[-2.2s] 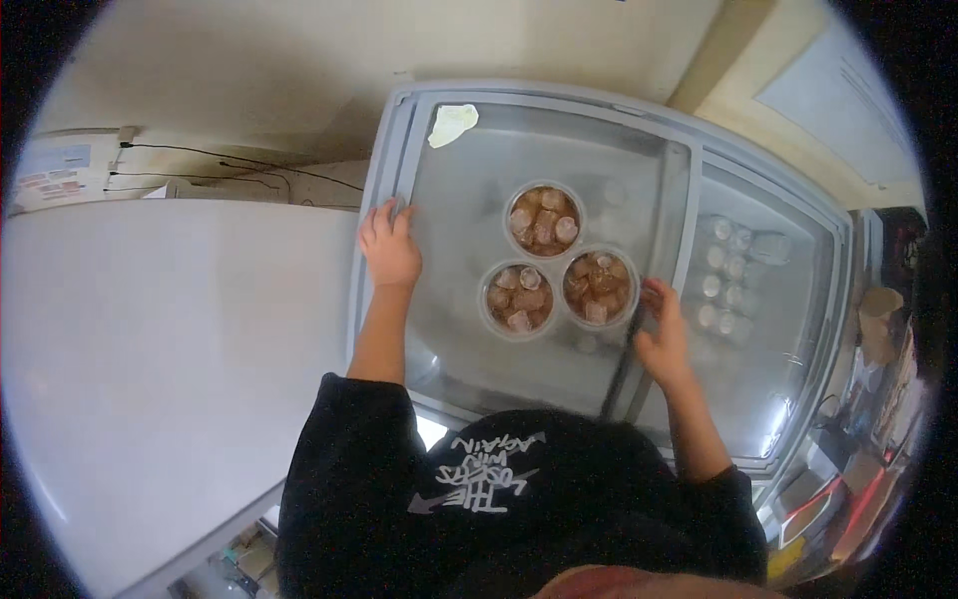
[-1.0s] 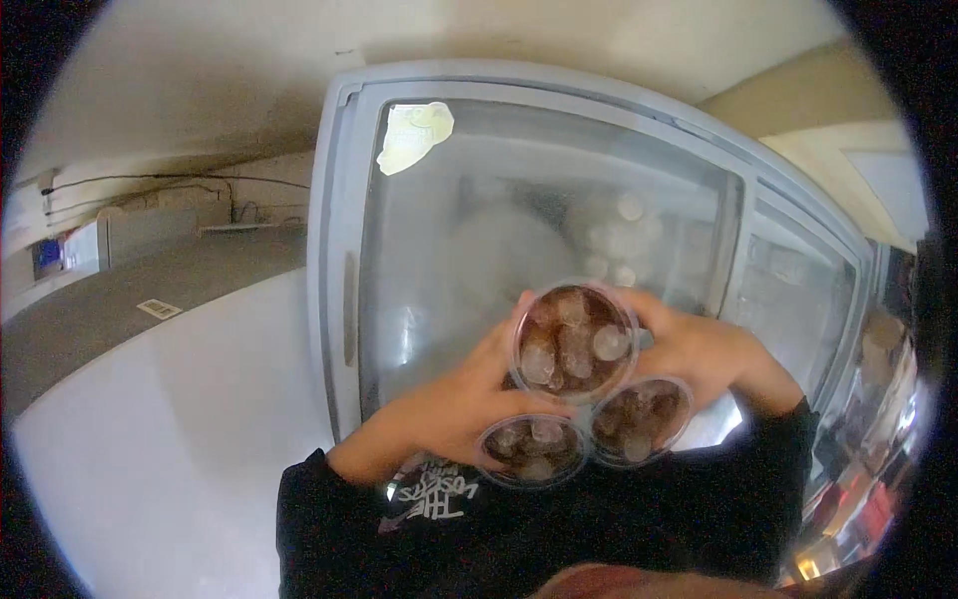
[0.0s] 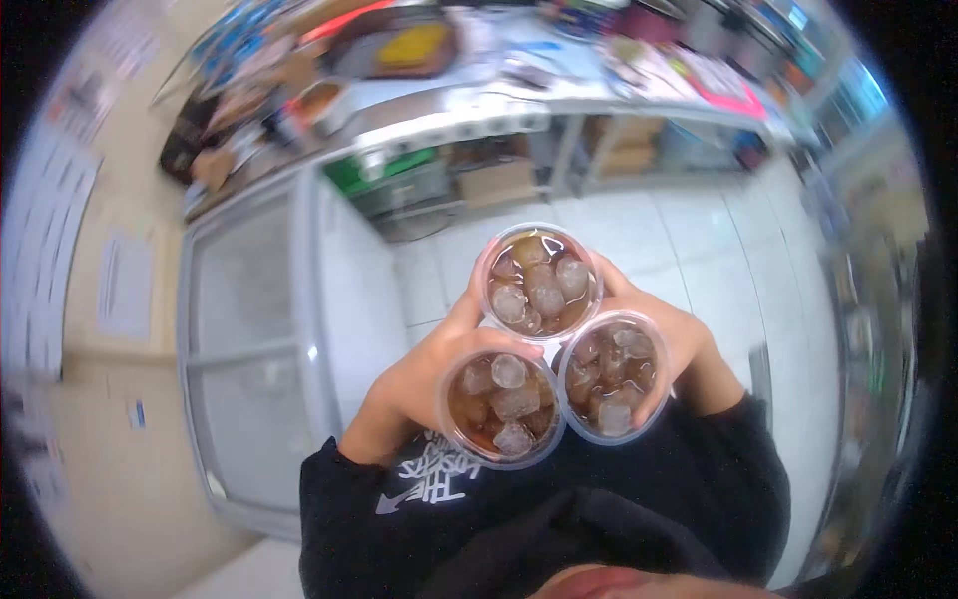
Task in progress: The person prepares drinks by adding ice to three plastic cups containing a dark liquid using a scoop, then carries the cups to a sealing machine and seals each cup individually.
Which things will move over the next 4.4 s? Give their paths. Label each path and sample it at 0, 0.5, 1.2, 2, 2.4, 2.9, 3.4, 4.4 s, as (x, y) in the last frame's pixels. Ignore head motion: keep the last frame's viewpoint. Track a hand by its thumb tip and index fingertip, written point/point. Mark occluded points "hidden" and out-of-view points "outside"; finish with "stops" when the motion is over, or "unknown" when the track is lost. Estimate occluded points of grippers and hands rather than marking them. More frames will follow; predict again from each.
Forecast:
plastic cup of iced tea: (612, 377) (539, 468) (466, 546) (476, 548) (660, 370) (750, 131) (740, 48) (718, 26)
plastic cup of iced tea: (539, 282) (559, 374) (515, 522) (508, 536) (706, 270) (758, 83) (739, 21) (731, 19)
plastic cup of iced tea: (501, 406) (448, 411) (407, 471) (441, 468) (568, 303) (699, 98) (708, 33) (702, 15)
left hand: (497, 446)/(537, 358) (411, 445)/(513, 415) (348, 495)/(455, 514) (357, 480)/(465, 513) (555, 313)/(663, 272) (704, 88)/(730, 97) (713, 24)/(724, 31) (703, 8)/(715, 20)
right hand: (635, 433)/(562, 337) (526, 522)/(541, 420) (433, 586)/(480, 533) (425, 580)/(485, 531) (645, 435)/(668, 325) (757, 151)/(744, 109) (748, 55)/(735, 36) (718, 25)/(721, 24)

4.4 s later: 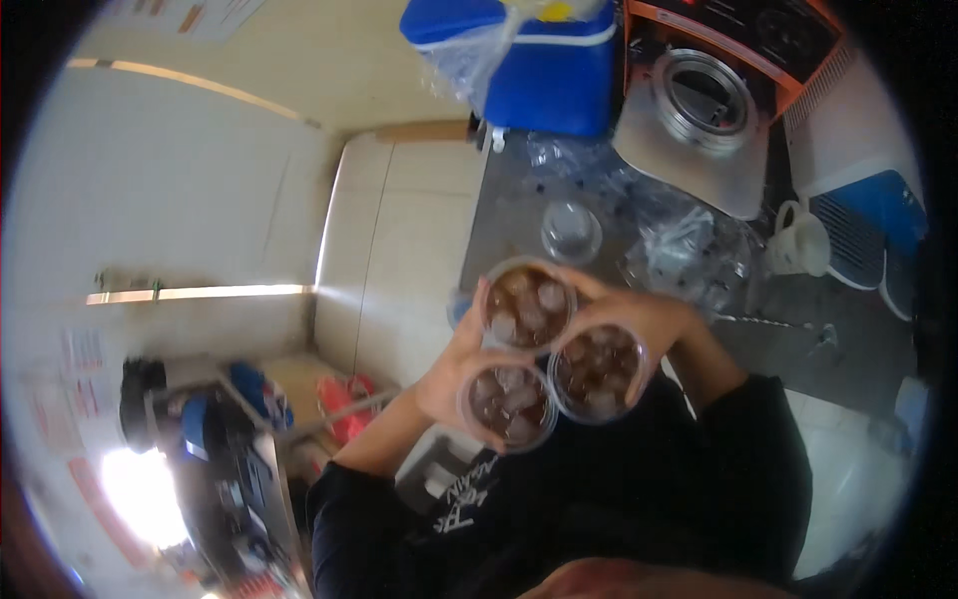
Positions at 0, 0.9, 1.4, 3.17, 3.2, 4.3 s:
plastic cup of iced tea: (599, 371) (574, 253) (580, 261) (713, 93) (710, 96) (710, 103)
plastic cup of iced tea: (527, 305) (546, 199) (532, 191) stops
plastic cup of iced tea: (507, 404) (509, 273) (503, 274) (559, 267) stops
left hand: (502, 446)/(530, 359) (488, 281)/(534, 226) (487, 292)/(521, 232) (665, 93)/(627, 57) (663, 89)/(627, 54) (644, 54)/(634, 51)
right hand: (633, 409)/(565, 345) (588, 293)/(558, 230) (585, 308)/(566, 231) (695, 126)/(724, 77) (695, 128)/(723, 80) (701, 113)/(716, 90)

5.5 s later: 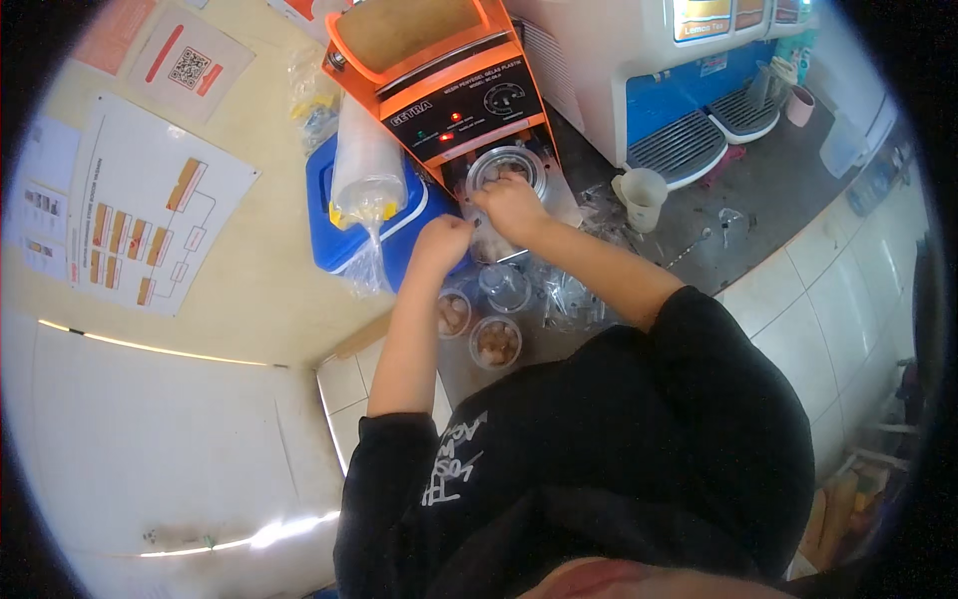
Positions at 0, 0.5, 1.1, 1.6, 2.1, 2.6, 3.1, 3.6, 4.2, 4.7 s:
metal sliding tray of the cup sealer: (516, 207) (516, 207) (521, 219) (514, 196) (507, 180) (514, 173) (531, 166) (513, 182) (506, 184) (524, 168)
sealer lever with black grip: hidden hidden hidden hidden hidden hidden outside (639, 87) (624, 77) outside
clear plastic sealing film: (482, 202) (500, 210) (509, 212) (504, 222) (498, 199) hidden hidden hidden hidden hidden
left hand: (470, 218)/(467, 227) (487, 212)/(489, 226) (494, 237)/(493, 249) (492, 246)/(490, 257) (494, 246)/(481, 233) (528, 187)/(538, 164) (532, 186)/(540, 161) (541, 192)/(546, 167) (530, 179)/(544, 158) (538, 167)/(546, 146)
right hand: (490, 206)/(483, 202) (519, 251)/(512, 244) (551, 251)/(545, 256) (545, 215)/(535, 225) (523, 184)/(522, 183) (530, 197)/(528, 197) outside (597, 82)/(613, 85) (575, 60)/(594, 71) outside

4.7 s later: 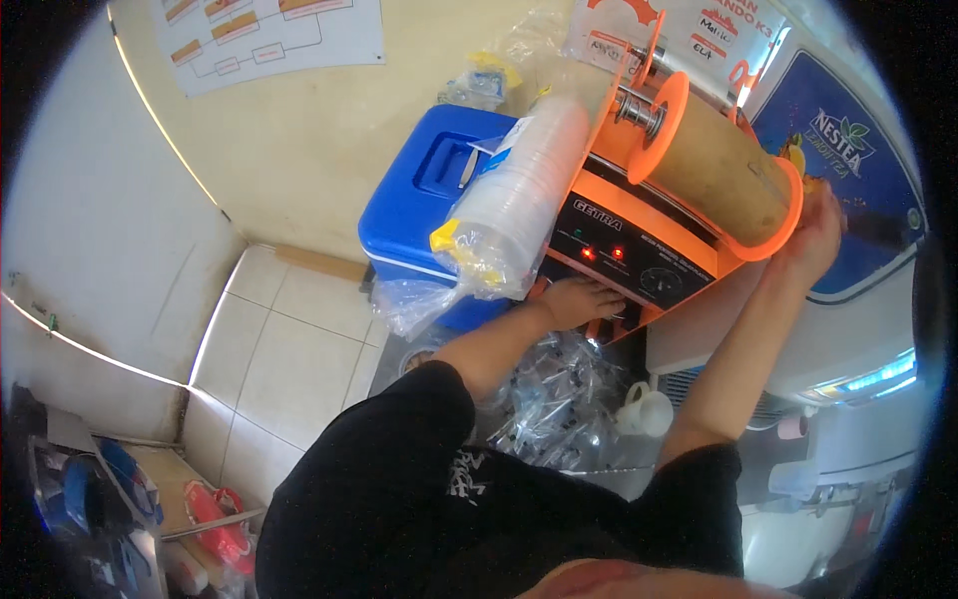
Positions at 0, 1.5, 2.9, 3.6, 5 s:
metal sliding tray of the cup sealer: (587, 302) hidden (554, 291) (556, 286) (555, 339)
sealer lever with black grip: (853, 225) hidden (820, 180) hidden hidden
long metal bar spoon: (617, 466) (617, 466) (617, 466) (617, 466) (633, 385)
left hand: (597, 312)/(618, 304) (587, 307)/(609, 301) (568, 309)/(596, 297) (559, 307)/(587, 296) (586, 375)/(578, 348)

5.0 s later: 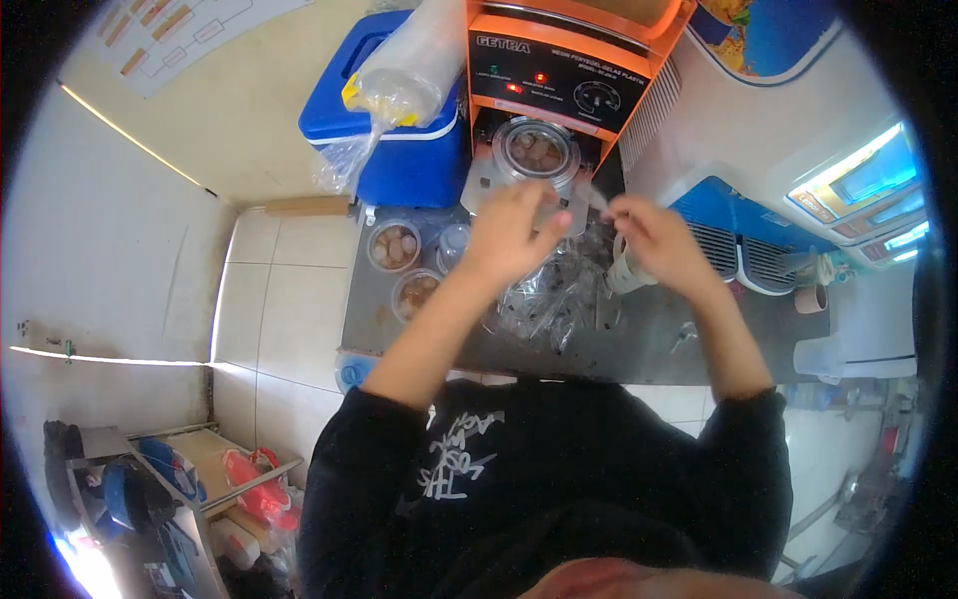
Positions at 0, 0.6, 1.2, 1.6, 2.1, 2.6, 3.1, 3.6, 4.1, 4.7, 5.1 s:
plastic cup of iced tea: (536, 150) (536, 150) (536, 150) (536, 150) (536, 150) (536, 150) (536, 150) (536, 150) (525, 161) (515, 172) (514, 176)
long metal bar spoon: (611, 214) (628, 168) (638, 127) (647, 133) (615, 315) hidden hidden hidden hidden hidden hidden
clear plastic sealing film: (531, 162) (531, 162) (531, 162) (531, 162) (512, 174) (496, 174) (523, 166) hidden hidden hidden hidden
left hand: (565, 218)/(554, 195) (541, 248)/(545, 201) (552, 252)/(553, 207) (543, 241)/(545, 200) (472, 186)/(484, 180) (495, 192)/(468, 182) (563, 156)/(549, 145) (593, 274)/(580, 270) (527, 197)/(505, 133) (531, 201)/(504, 149) (524, 195)/(490, 142)
right hand: (616, 219)/(615, 216) (542, 163)/(549, 162) (554, 168)/(560, 167) (580, 188)/(584, 186) (589, 309)/(592, 301) (592, 233)/(586, 234) (556, 223)/(537, 214) (551, 204)/(529, 193) (530, 174)/(509, 167) (530, 191)/(509, 184) (528, 197)/(508, 191)

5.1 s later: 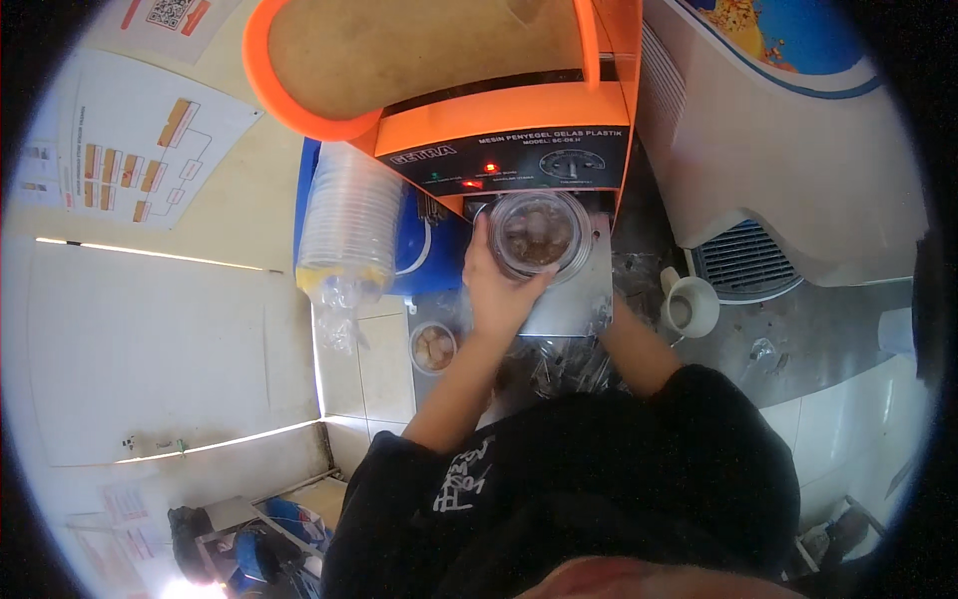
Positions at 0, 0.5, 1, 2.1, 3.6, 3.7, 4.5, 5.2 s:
metal sliding tray of the cup sealer: (557, 294) (557, 294) (533, 264) (529, 225) (516, 232) (515, 232) (541, 296) (540, 308)
left hand: (545, 268)/(490, 220) (539, 371)/(543, 350) (531, 293)/(544, 290) (566, 245)/(575, 249) (569, 199)/(563, 164) (585, 235)/(583, 207) (554, 337)/(563, 340) (431, 301)/(441, 274)
right hand: (559, 249)/(538, 244) (557, 253)/(537, 247) (627, 346)/(623, 326) unknown

